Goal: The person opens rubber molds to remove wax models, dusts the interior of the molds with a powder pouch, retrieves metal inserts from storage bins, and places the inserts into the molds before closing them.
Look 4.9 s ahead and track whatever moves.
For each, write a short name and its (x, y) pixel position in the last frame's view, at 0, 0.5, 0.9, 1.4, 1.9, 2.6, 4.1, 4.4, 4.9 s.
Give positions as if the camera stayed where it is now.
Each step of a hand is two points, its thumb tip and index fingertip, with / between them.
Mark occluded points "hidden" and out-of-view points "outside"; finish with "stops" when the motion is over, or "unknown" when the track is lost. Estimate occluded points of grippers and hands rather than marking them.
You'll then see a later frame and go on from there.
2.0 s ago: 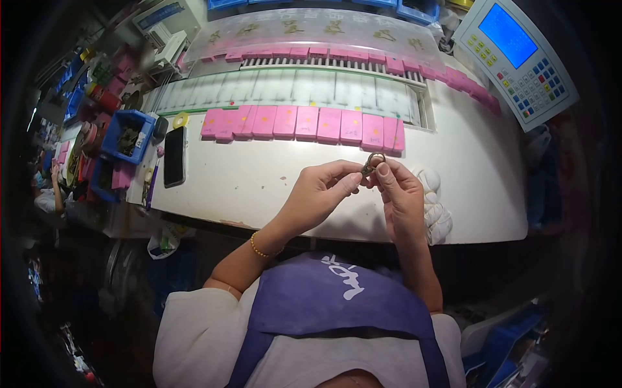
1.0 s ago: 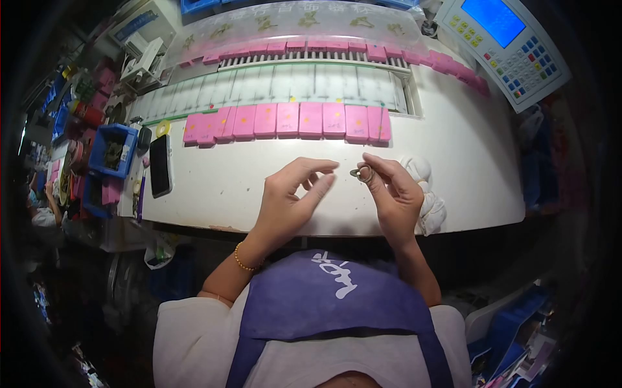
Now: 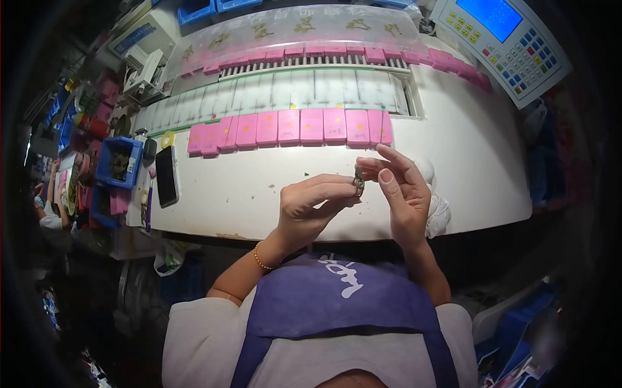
left hand: (352, 199)/(356, 191) (353, 194)/(356, 185) (359, 195)/(357, 189) (352, 189)/(350, 180) (353, 187)/(355, 178) (353, 192)/(354, 184) stops
right hand: (384, 174)/(377, 147) (373, 174)/(364, 143) (368, 176)/(370, 152) (369, 188)/(369, 175) (370, 189)/(371, 180) (372, 191)/(373, 182) (368, 196)/(389, 181) (366, 198)/(386, 184) (369, 200)/(384, 191)

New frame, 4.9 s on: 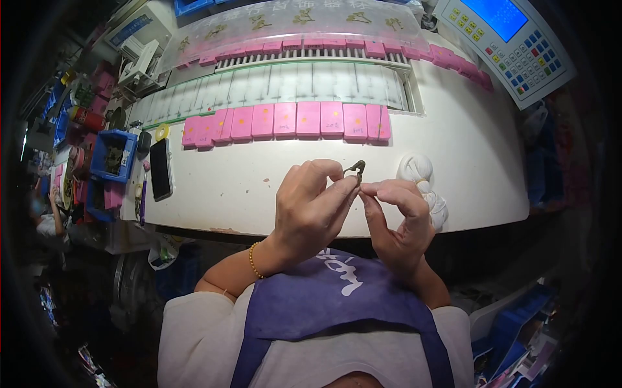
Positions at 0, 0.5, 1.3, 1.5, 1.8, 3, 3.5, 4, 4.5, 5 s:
dark green wax ring: (355, 173) (354, 170) (361, 179) (364, 182) (362, 191) (359, 200) (363, 191) (354, 178) (356, 178) (376, 146)
left hand: (351, 189)/(351, 181) (350, 187)/(354, 178) (361, 201)/(361, 195) (363, 202)/(363, 198) (351, 187)/(360, 193) (348, 199)/(350, 198) (350, 183)/(356, 195) (336, 162)/(355, 181) (358, 186)/(358, 189) (332, 137)/(340, 143)
right hand: (366, 198)/(382, 189) (369, 192)/(382, 177) (385, 170)/(378, 153) (373, 176)/(360, 169) (373, 183)/(369, 178) (368, 192)/(366, 185) (380, 174)/(370, 174) (372, 181)/(368, 169) (367, 181)/(367, 169) (388, 147)/(388, 140)

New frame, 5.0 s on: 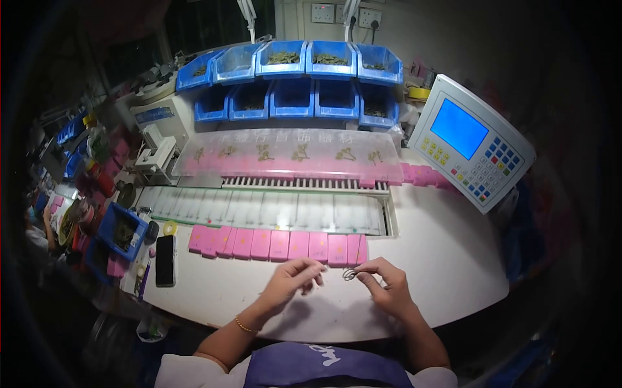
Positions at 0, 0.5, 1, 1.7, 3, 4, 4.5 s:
dark green wax ring: (350, 275) (381, 244) (380, 246) (344, 107) hidden hidden hidden
left hand: (316, 268)/(323, 271) (342, 124)/(340, 105) (350, 125)/(345, 110) (130, 185)/(151, 189) (153, 162)/(168, 172) (156, 162)/(172, 173) (156, 160)/(173, 171)
right hand: (360, 275)/(359, 270) (385, 245)/(382, 246) (387, 247)/(383, 247) (350, 106)/(353, 107) (335, 99)/(329, 90) (326, 114)/(329, 111) (327, 102)/(327, 98)

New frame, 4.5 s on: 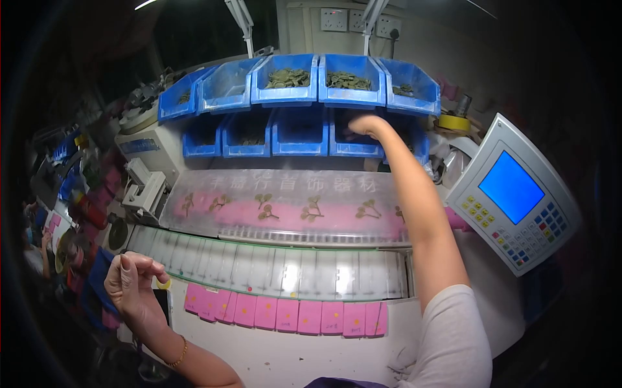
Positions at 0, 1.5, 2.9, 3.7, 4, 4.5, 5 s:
left hand: (118, 256)/(143, 265) (123, 256)/(147, 263) (128, 260)/(156, 267) (118, 271)/(145, 270) (136, 315)/(165, 304) (324, 370)/(329, 368) (331, 374)/(335, 371)

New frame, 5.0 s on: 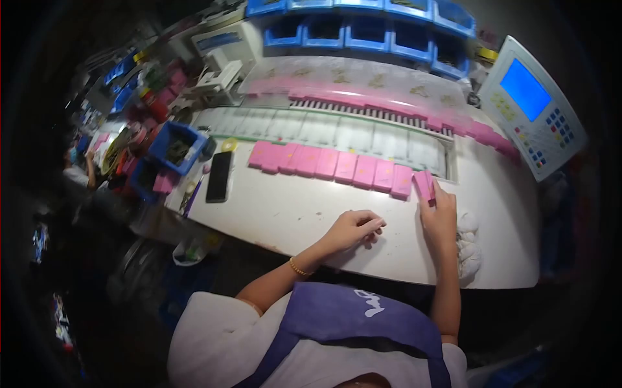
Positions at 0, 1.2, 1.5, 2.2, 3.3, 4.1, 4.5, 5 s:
pink rubber mold: (425, 186) (400, 215) (402, 208) (376, 213) (385, 228) (373, 229) (376, 227) (377, 223)
thin dark rubber band: (427, 184) (399, 202) (399, 206) (431, 229) stops
left hand: (379, 223)/(381, 227) (405, 200)/(402, 201) (410, 212)/(406, 200) (383, 220)/(383, 198) (391, 232)/(386, 209) (390, 240)/(376, 214) (384, 238)/(380, 210) (358, 238)/(345, 209)
right hand: (422, 202)/(432, 181) (404, 235)/(418, 218) (403, 227)/(409, 219) (447, 223)/(453, 217) (394, 213)/(384, 218) (397, 214)/(404, 212) (383, 230)/(376, 219) (395, 197)/(376, 201)

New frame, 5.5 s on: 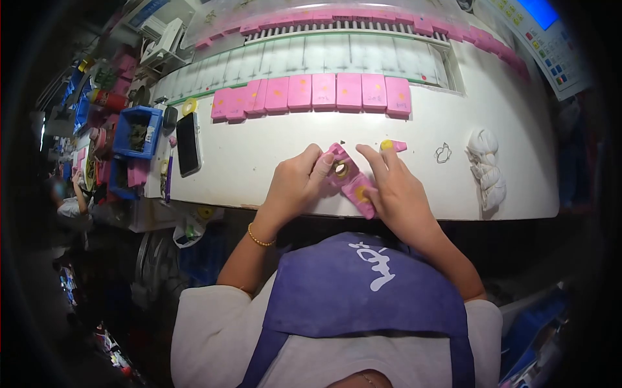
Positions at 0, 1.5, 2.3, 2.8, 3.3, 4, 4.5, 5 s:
pink rubber mold: (350, 180) (374, 165) (338, 153) (298, 100) (311, 111) (321, 126) (331, 129) (333, 131)
dark green wax ring: (340, 169) (390, 145) (386, 124) stops
left hand: (331, 155)/(320, 166) (349, 159)/(343, 166) (288, 128)/(347, 125) (262, 70)/(301, 72) (301, 81)/(326, 94) (332, 96)/(341, 117) (350, 120)/(346, 130) (348, 124)/(344, 130)
right hand: (371, 188)/(365, 148) (409, 154)/(406, 150) (365, 188)/(371, 166) outside outside outside outside outside

